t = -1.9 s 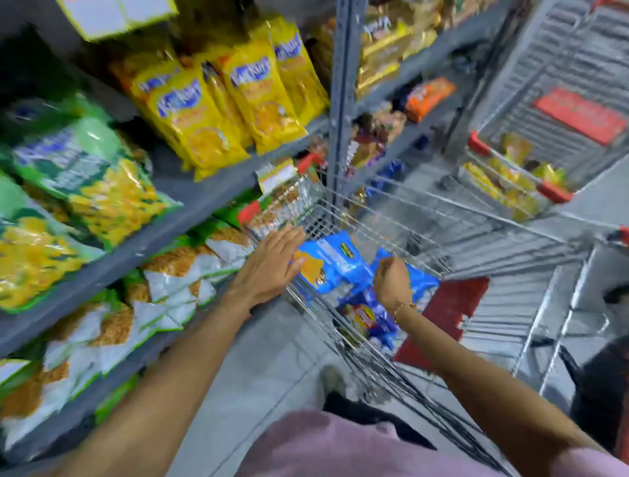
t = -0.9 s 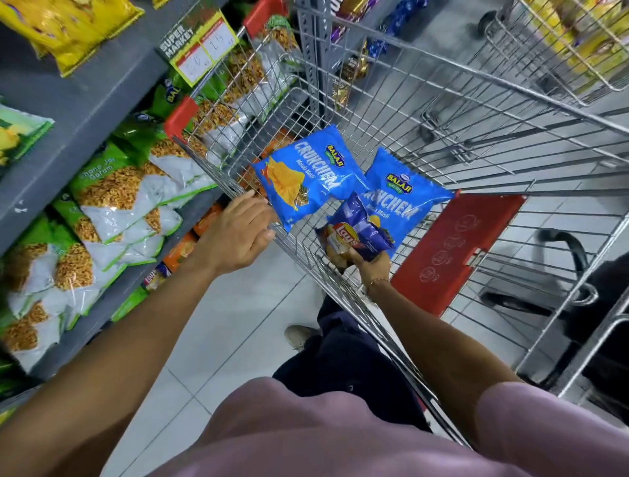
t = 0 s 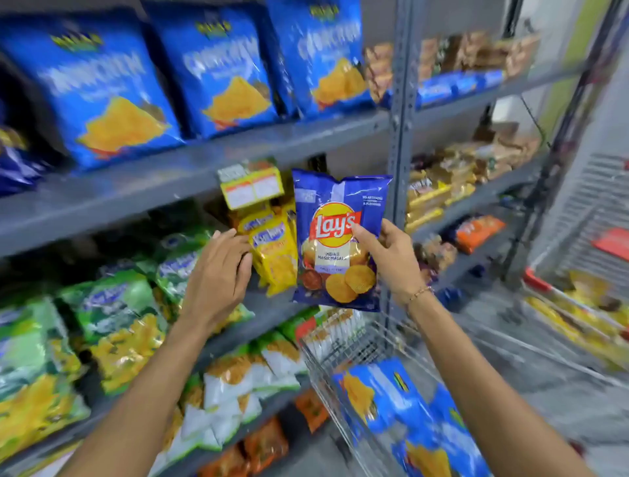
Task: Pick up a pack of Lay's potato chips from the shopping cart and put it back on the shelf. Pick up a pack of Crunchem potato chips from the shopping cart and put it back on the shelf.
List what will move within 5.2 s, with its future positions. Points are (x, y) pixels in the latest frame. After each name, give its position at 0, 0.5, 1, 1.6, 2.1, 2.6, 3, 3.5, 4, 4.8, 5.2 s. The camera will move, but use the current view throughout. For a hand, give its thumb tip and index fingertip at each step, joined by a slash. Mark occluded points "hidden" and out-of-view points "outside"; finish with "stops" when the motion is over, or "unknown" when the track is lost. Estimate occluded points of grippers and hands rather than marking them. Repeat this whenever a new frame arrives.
dark blue Lay's chips pack: (337, 241) (12, 128) outside outside outside stops
blue Balaji Crunchem chips pack: (378, 393) (378, 393) (378, 393) (378, 393) (378, 393) (378, 393) (383, 388) (379, 407) (385, 390) (366, 202) (247, 109)
left hand: (247, 254)/(248, 249) outside outside outside outside (330, 304)/(331, 308) (374, 368)/(365, 359) (372, 363)/(365, 370) (376, 349)/(368, 356) (315, 204)/(317, 199) (159, 86)/(152, 77)
right hand: (354, 232)/(350, 225) (43, 92)/(84, 119) outside outside (27, 193)/(29, 194) (369, 332)/(367, 333) (405, 412)/(402, 423) (390, 400)/(400, 416) (399, 392)/(407, 397) (390, 206)/(391, 194) (257, 85)/(261, 84)

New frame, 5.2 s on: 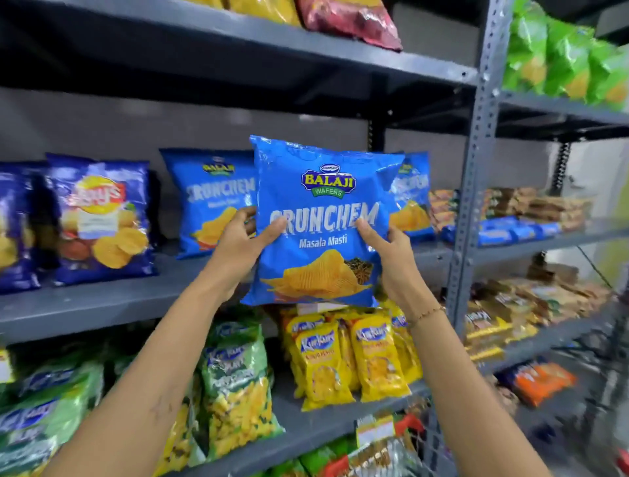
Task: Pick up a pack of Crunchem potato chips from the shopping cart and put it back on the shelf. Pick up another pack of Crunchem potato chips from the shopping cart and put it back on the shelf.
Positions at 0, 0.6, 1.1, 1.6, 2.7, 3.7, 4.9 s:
blue Balaji Crunchem chips pack: (322, 224) (247, 199) (244, 205) stops
blue Balaji Crunchem chips pack: outside outside outside outside outside (477, 407) (343, 201)
left hand: (282, 216)/(274, 207) (218, 187)/(215, 190) (224, 223)/(207, 209) (430, 410)/(428, 413) outside (446, 406)/(433, 409) (324, 189)/(298, 188)
right hand: (355, 224)/(353, 219) (270, 183)/(280, 191) (293, 212)/(299, 206) (476, 467)/(478, 458) outside (517, 447)/(514, 435) (368, 191)/(373, 196)

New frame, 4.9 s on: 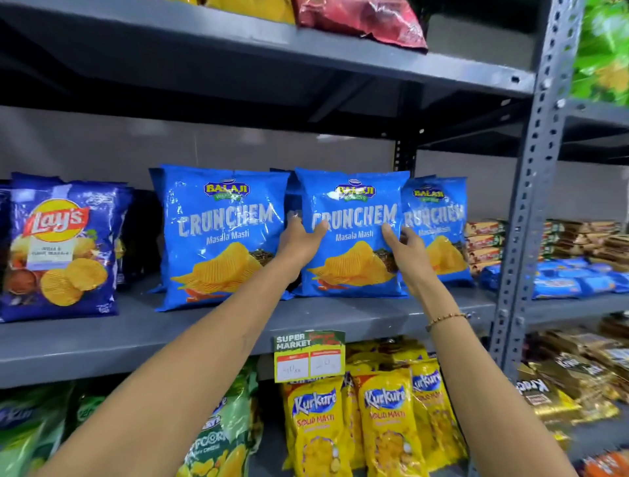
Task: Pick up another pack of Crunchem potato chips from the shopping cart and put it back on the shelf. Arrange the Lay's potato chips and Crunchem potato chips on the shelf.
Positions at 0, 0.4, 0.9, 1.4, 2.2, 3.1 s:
dark blue Lay's chips pack: (62, 251) (62, 251) (62, 251) (62, 243) (49, 248) (49, 248)
blue Balaji Crunchem chips pack: (224, 236) (224, 236) (224, 236) (224, 236) (225, 234) (190, 235)
left hand: (326, 219)/(299, 216) (286, 255)/(289, 250) outside (16, 299)/outside (198, 293)/(177, 282) (195, 262)/(186, 246)
right hand: (382, 224)/(392, 228) (385, 234)/(385, 224) (72, 292)/(118, 265) (73, 297)/(101, 285) (247, 282)/(286, 265) (321, 250)/(349, 232)

